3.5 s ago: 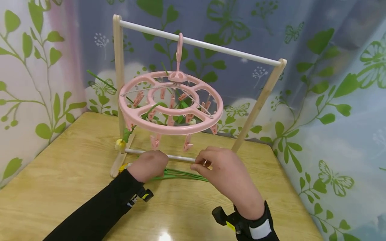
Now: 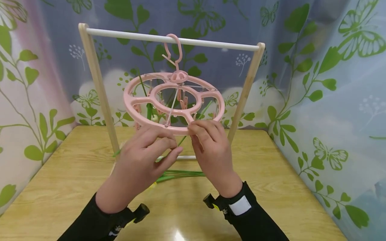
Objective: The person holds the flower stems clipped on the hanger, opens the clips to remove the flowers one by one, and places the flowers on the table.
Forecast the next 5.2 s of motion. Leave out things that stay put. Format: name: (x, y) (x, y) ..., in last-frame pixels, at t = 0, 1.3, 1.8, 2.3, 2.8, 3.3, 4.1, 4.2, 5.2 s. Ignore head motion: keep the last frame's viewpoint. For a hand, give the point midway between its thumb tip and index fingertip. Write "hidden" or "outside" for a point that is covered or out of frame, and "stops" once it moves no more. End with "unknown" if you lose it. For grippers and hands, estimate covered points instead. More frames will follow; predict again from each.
pale yellow tulip: (169, 151) (172, 147) (168, 150) (168, 156) (170, 156) (172, 157) (171, 157) (171, 157) (167, 162)
left hand: (180, 147) (173, 150) (170, 151) (169, 156) (175, 156) (177, 157) (175, 158) (175, 158) (161, 162)
right hand: (190, 129) (201, 123) (203, 125) (190, 136) (181, 142) stops

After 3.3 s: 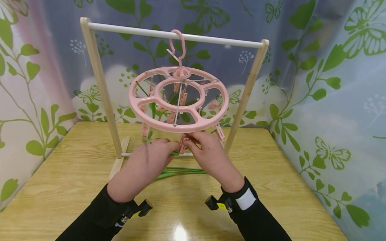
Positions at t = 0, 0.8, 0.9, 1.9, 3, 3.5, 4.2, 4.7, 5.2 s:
pale yellow tulip: (175, 153) (173, 154) (173, 154) (169, 158) (169, 154) (168, 152) (167, 149) stops
left hand: (179, 154) (177, 155) (177, 155) (162, 159) (166, 154) (164, 153) (164, 150) stops

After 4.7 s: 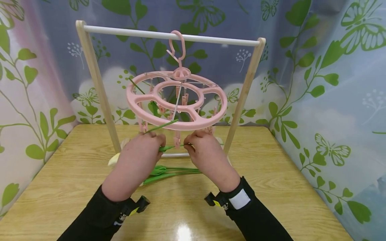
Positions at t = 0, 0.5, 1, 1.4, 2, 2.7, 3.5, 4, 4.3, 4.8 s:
pale yellow tulip: (167, 148) (167, 149) (167, 149) (168, 150) (169, 151) (169, 153) (171, 156) (172, 158) (173, 159) (173, 162)
left hand: (165, 151) (163, 149) (164, 150) (162, 149) (161, 149) (164, 150) (165, 153) (169, 155) stops
right hand: (185, 145) (184, 145) (185, 146) (184, 146) (184, 147) (183, 150) (183, 155) (185, 157) stops

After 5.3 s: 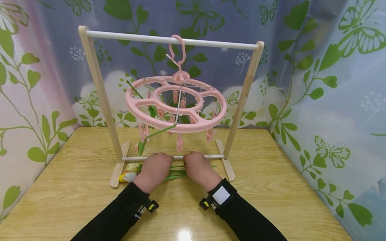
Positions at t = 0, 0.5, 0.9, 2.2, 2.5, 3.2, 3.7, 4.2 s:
right hand: (186, 164) (187, 165) (185, 163) (186, 166) (186, 166) (185, 167) (181, 166) (179, 160)

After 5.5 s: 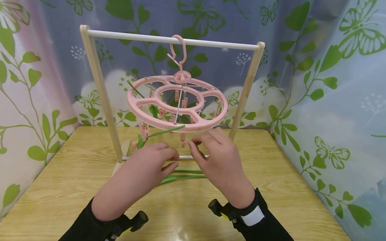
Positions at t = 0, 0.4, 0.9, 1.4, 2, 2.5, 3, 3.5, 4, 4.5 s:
left hand: (180, 163) (181, 163) (181, 161) (165, 138) (153, 122) (167, 128) (175, 130) (176, 132) (164, 125) (165, 126)
right hand: (191, 142) (193, 130) (194, 127) (199, 125) (201, 124) (198, 126) (199, 124) (197, 124) (198, 125) (200, 126)

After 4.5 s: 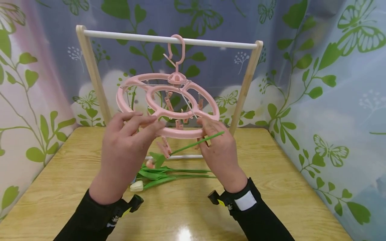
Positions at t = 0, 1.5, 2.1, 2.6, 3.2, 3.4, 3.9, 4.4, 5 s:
pink round clip hanger: (169, 102) (172, 102) (177, 100) (174, 101) (176, 98) (180, 99) stops
pink tulip: (168, 155) (168, 155) (168, 155) (185, 155) (179, 149) (179, 150) (177, 148) (179, 148) (181, 147)
left hand: (163, 126) (163, 124) (175, 140) (186, 148) (179, 153) (179, 152) (173, 150) (174, 147) (176, 148)
right hand: (199, 125) (191, 127) (190, 128) (187, 130) (207, 123) (220, 121) (218, 126) (196, 134) (188, 134)

